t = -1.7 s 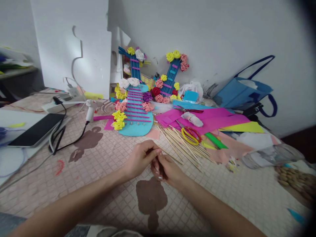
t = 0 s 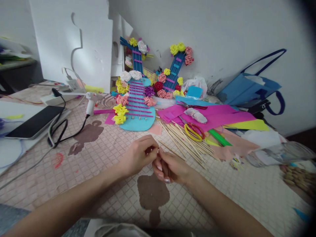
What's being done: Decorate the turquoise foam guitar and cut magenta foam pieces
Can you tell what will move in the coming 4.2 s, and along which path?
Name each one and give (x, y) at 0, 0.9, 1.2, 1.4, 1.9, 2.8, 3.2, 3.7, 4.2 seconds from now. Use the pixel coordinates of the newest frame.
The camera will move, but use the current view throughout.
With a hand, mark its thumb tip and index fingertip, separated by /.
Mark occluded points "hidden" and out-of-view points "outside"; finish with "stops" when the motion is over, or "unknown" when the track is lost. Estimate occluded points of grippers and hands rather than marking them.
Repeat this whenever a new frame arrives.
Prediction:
left hand: (156, 149)/(158, 153) (162, 157)/(165, 155) (162, 158)/(164, 156) (162, 159)/(164, 156) (164, 158)/(163, 153) (156, 152)/(158, 156) (156, 151)/(158, 155) (150, 144)/(147, 152) (153, 147)/(150, 152)
right hand: (159, 147)/(160, 167) (162, 151)/(166, 178) (162, 152)/(166, 178) (162, 154)/(166, 179) (157, 154)/(160, 176) (160, 147)/(155, 166) (160, 146)/(155, 168) (161, 145)/(159, 153) (176, 119)/(175, 116)

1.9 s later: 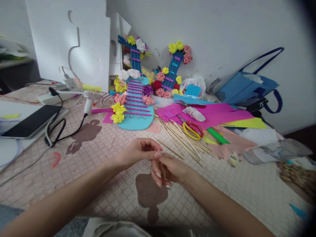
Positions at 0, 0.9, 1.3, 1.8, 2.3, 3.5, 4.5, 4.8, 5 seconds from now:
left hand: (161, 156)/(160, 152) (154, 150)/(156, 154) (153, 149)/(156, 153) (148, 142)/(145, 150) (151, 145)/(148, 151) (150, 137)/(154, 136) (149, 134)/(152, 132) (161, 118)/(163, 114) (167, 111)/(165, 108)
right hand: (155, 152)/(157, 174) (158, 145)/(153, 165) (157, 144)/(153, 166) (159, 143)/(157, 151) (174, 117)/(173, 115) (162, 129)/(160, 128) (190, 129)/(193, 124) (192, 127)/(194, 124) (192, 113)/(194, 109)

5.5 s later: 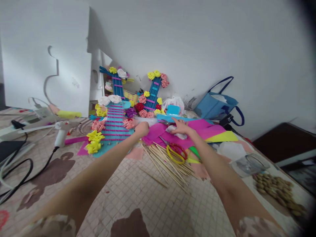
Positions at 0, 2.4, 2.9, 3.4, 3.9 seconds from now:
magenta foam rectangle: (154, 132) (127, 196) (127, 195) (124, 194) (122, 193)
yellow and red handled scissors: (174, 151) (174, 151) (174, 151) (172, 150) (168, 158)
left hand: (151, 129)/(149, 126) (133, 179)/(132, 176) (131, 180)/(133, 180) (132, 179)/(136, 176) (130, 177)/(136, 172)

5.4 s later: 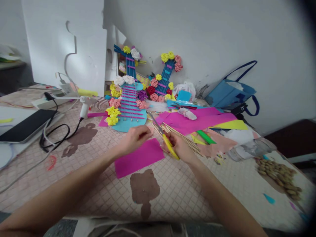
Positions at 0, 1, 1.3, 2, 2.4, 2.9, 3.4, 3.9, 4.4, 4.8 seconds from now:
magenta foam rectangle: (139, 157) (147, 148) (146, 151) (140, 156) (140, 157) (139, 155) (146, 152) (150, 144) (149, 147) (149, 149)
yellow and red handled scissors: (165, 139) (181, 134) (181, 134) (182, 132) (178, 134) (172, 139) (169, 143) (173, 140) stops
left hand: (152, 136)/(149, 142) (151, 141)/(152, 138) (149, 144)/(146, 142) (149, 146)/(144, 144) (149, 147)/(151, 146) (150, 146)/(150, 144) (152, 140)/(152, 138) (149, 136)/(147, 134) (148, 135)/(147, 134) (148, 136)/(149, 137)
right hand: (161, 146)/(165, 139) (165, 139)/(159, 137) (169, 137)/(170, 138) (183, 134)/(184, 132) (167, 140)/(171, 140) (161, 147)/(165, 144) (158, 147)/(160, 145) (162, 143)/(163, 137) (163, 143)/(166, 141) (169, 137)/(165, 141)

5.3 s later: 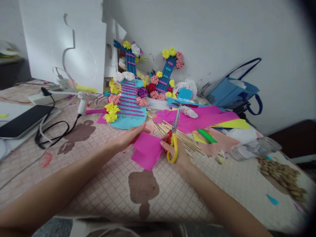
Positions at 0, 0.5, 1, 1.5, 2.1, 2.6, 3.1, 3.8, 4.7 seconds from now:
magenta foam rectangle: (148, 150) (149, 149) (151, 151) (150, 159) (150, 158) (150, 159) (156, 155) (154, 144) (155, 139)
left hand: (146, 126)/(149, 132) (150, 137)/(146, 134) (152, 140)/(148, 140) (154, 140)/(151, 144) (154, 142)/(150, 145) (155, 144)/(153, 147) (153, 142)/(152, 144) (152, 139)/(148, 140) (151, 135)/(151, 132)
right hand: (160, 142)/(163, 140) (164, 137)/(165, 138) (160, 142)/(164, 140) (158, 143)/(163, 141) (158, 143)/(162, 140) (161, 138)/(164, 139) (161, 140)/(165, 137) (164, 136)/(168, 137) (163, 140)/(167, 139)

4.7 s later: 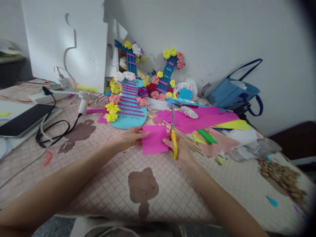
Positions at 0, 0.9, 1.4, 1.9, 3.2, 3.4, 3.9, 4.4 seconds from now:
magenta foam rectangle: (155, 139) (152, 152) (153, 157) (150, 156) (136, 162) (142, 165) (142, 163) (141, 162)
yellow and red handled scissors: (174, 134) (174, 134) (168, 136) (169, 134) (164, 144) (166, 142) stops
left hand: (151, 135)/(151, 132) (154, 136)/(150, 141) (156, 142)/(153, 145) (155, 140)/(150, 144) (138, 143)/(138, 142) (145, 167)/(151, 155) (143, 169)/(147, 147) (148, 173)/(157, 154)
right hand: (163, 140)/(167, 139) (162, 139)/(166, 137) (157, 142)/(161, 137) (160, 141)/(163, 136) (163, 147)/(163, 141) (164, 145)/(164, 141) stops

